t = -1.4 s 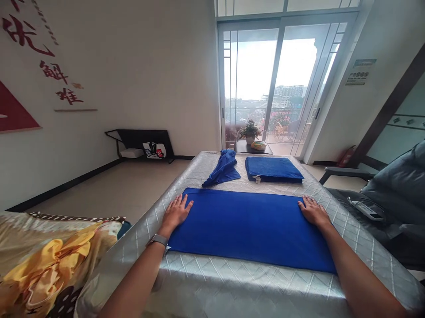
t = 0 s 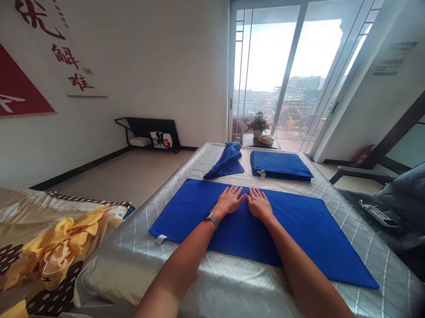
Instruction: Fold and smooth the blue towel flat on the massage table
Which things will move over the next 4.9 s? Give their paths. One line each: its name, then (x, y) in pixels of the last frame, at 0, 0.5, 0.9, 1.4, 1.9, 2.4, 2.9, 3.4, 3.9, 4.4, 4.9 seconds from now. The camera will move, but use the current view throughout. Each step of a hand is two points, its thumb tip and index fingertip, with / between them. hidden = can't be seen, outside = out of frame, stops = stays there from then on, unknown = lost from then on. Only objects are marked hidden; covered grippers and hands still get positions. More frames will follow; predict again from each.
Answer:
left hand: (245, 196)/(243, 188) (198, 185)/(194, 179) (194, 184)/(189, 179) (195, 184)/(189, 179) (195, 184)/(190, 179) (194, 184)/(189, 179) (193, 183)/(188, 178) (253, 199)/(251, 191) (199, 186)/(194, 180) (195, 185)/(190, 179) (195, 185)/(190, 179)
right hand: (249, 197)/(249, 189) (281, 199)/(284, 193) (310, 203)/(315, 199) (315, 204)/(320, 199) (244, 197)/(248, 190) (308, 204)/(314, 199) (306, 203)/(312, 198) (305, 203)/(312, 198) (306, 203)/(312, 198) (298, 201)/(302, 195) (256, 200)/(259, 192)

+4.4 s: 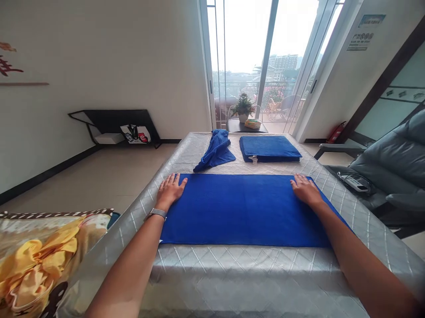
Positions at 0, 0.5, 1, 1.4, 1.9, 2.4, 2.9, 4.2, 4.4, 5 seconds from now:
left hand: (185, 179)/(178, 174) (185, 179)/(178, 173) (182, 178)/(176, 174) (223, 181)/(221, 175) (215, 198)/(209, 188) (180, 198)/(170, 190) (179, 198)/(170, 190) (178, 198)/(171, 190) (178, 198)/(171, 190) (234, 213)/(230, 198)
right hand: (291, 181)/(293, 174) (252, 186)/(253, 177) (300, 183)/(304, 177) (301, 183)/(304, 177) (300, 183)/(304, 177) (304, 182)/(307, 174) (243, 198)/(247, 187) (265, 213)/(266, 199) (308, 212)/(311, 200) (320, 212)/(323, 201)

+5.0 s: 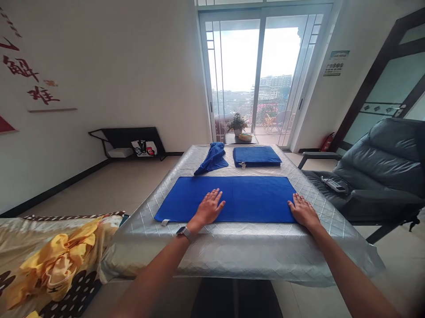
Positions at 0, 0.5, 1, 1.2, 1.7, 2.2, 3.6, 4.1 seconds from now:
left hand: (223, 203)/(221, 193) (188, 209)/(181, 199) (177, 210)/(167, 201) (178, 209)/(166, 201) (175, 209)/(165, 203) (169, 209)/(164, 204) (182, 208)/(175, 198) unknown
right hand: (290, 203)/(294, 196) (290, 203)/(294, 196) (291, 203)/(295, 195) (279, 201)/(281, 192) (235, 205)/(239, 196) (287, 205)/(290, 197) stops

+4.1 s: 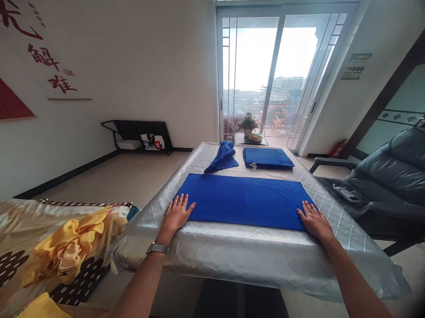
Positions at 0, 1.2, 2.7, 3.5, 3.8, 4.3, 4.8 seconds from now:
right hand: (299, 211)/(303, 203) (281, 207)/(284, 198) (301, 209)/(305, 202) (246, 199)/(248, 190) (250, 199)/(252, 191) (295, 201)/(299, 195) (295, 201)/(299, 194)

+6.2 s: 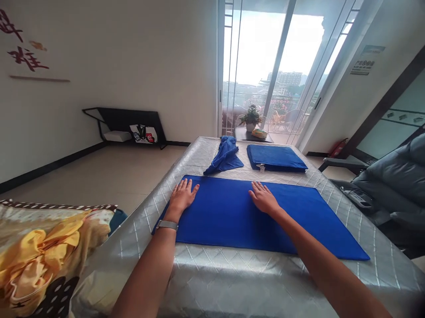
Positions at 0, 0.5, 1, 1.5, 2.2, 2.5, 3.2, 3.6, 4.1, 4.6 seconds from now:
left hand: (197, 185)/(189, 180) (195, 186)/(188, 181) (238, 190)/(234, 182) (221, 185)/(217, 178) (197, 180)/(190, 174) unknown
right hand: (250, 192)/(251, 183) (293, 193)/(295, 186) (301, 193)/(305, 187) (302, 193)/(305, 187) (301, 192)/(304, 187) (249, 190)/(249, 182) (310, 195)/(314, 189) stops

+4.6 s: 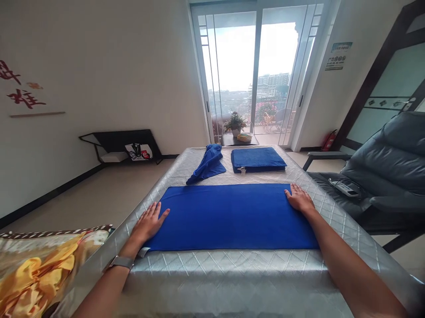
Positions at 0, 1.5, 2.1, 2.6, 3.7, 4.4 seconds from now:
right hand: (286, 190)/(291, 184) (279, 191)/(284, 185) (278, 191)/(282, 185) (281, 190)/(286, 184) (254, 191)/(257, 184) (236, 195)/(240, 186)

